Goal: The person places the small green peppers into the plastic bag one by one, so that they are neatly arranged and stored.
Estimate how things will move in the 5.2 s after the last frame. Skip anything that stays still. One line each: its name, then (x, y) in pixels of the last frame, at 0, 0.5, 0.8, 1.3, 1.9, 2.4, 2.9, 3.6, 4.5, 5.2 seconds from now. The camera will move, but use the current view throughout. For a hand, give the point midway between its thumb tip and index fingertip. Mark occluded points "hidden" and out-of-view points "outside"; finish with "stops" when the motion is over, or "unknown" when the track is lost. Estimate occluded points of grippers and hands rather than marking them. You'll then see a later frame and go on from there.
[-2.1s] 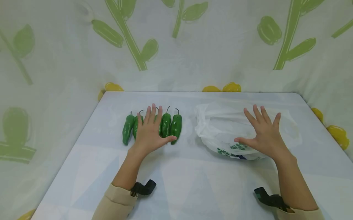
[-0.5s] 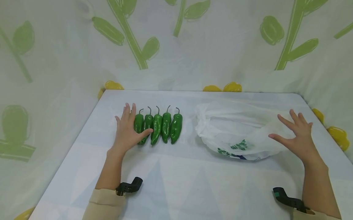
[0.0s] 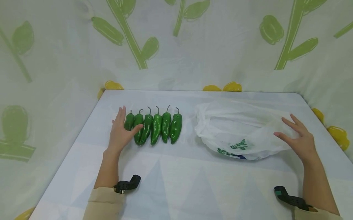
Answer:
small green pepper: (129, 125) (129, 125) (129, 125) (128, 126) (127, 124) (125, 123) (128, 120) (140, 118) (168, 114) (192, 116)
left hand: (131, 116) (126, 118) (125, 119) (126, 122) (125, 125) (122, 124) (125, 120) (138, 117) (167, 113) (191, 116)
right hand: (281, 125) (274, 128) (272, 129) (271, 130) stops

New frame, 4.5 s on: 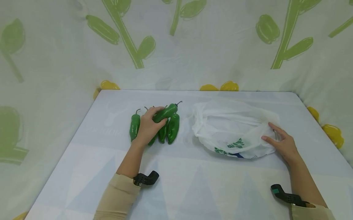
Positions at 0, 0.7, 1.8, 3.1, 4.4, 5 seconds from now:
small green pepper: (165, 114) (189, 116) (226, 118) (230, 118) (226, 122) (226, 122)
left hand: (164, 113) (189, 116) (223, 118) (228, 113) (204, 106) (178, 104)

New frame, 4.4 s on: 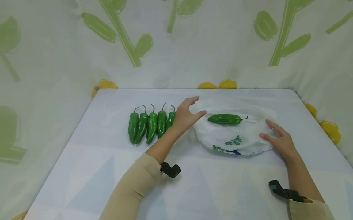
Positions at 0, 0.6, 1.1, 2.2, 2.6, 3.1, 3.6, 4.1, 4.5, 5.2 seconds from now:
small green pepper: (133, 127) (133, 127) (133, 127) (133, 127) (133, 126) (132, 124) (129, 121) (128, 119) (131, 116) (145, 110)
left hand: (202, 104) (176, 102) (150, 104) (131, 118) (132, 121) (130, 122) (127, 120) (126, 118) (130, 114) (144, 108)

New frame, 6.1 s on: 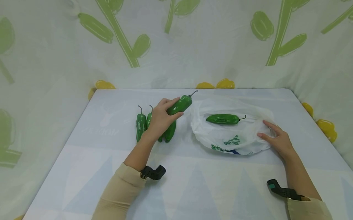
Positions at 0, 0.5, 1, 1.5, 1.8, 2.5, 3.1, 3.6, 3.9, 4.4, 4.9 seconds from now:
small green pepper: (180, 106) (200, 107) (224, 112) (234, 122) (231, 125) (229, 123) (227, 124) (224, 124) stops
left hand: (180, 105) (200, 107) (224, 113) (235, 122) (233, 124) (229, 122) (232, 119) (228, 117) (219, 116) (199, 113) (174, 110)

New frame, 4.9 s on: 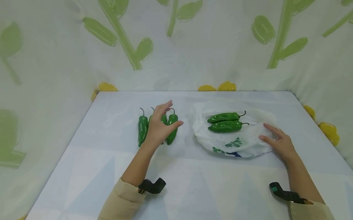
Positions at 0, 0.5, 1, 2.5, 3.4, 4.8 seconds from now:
small green pepper: (142, 130) (142, 130) (142, 130) (137, 121) (145, 117) (197, 112)
left hand: (176, 112) (149, 110) (140, 114) (137, 119) (145, 113) (200, 110)

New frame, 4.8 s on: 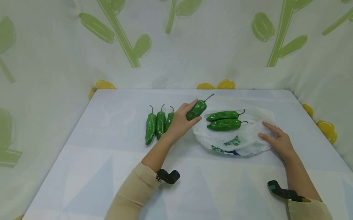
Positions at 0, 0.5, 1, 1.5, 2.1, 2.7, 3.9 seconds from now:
small green pepper: (196, 111) (220, 113) (231, 123) (231, 131) (230, 132) (228, 133) (225, 133)
left hand: (199, 108) (223, 114) (234, 121) (236, 132) (235, 134) (231, 132) (198, 115)

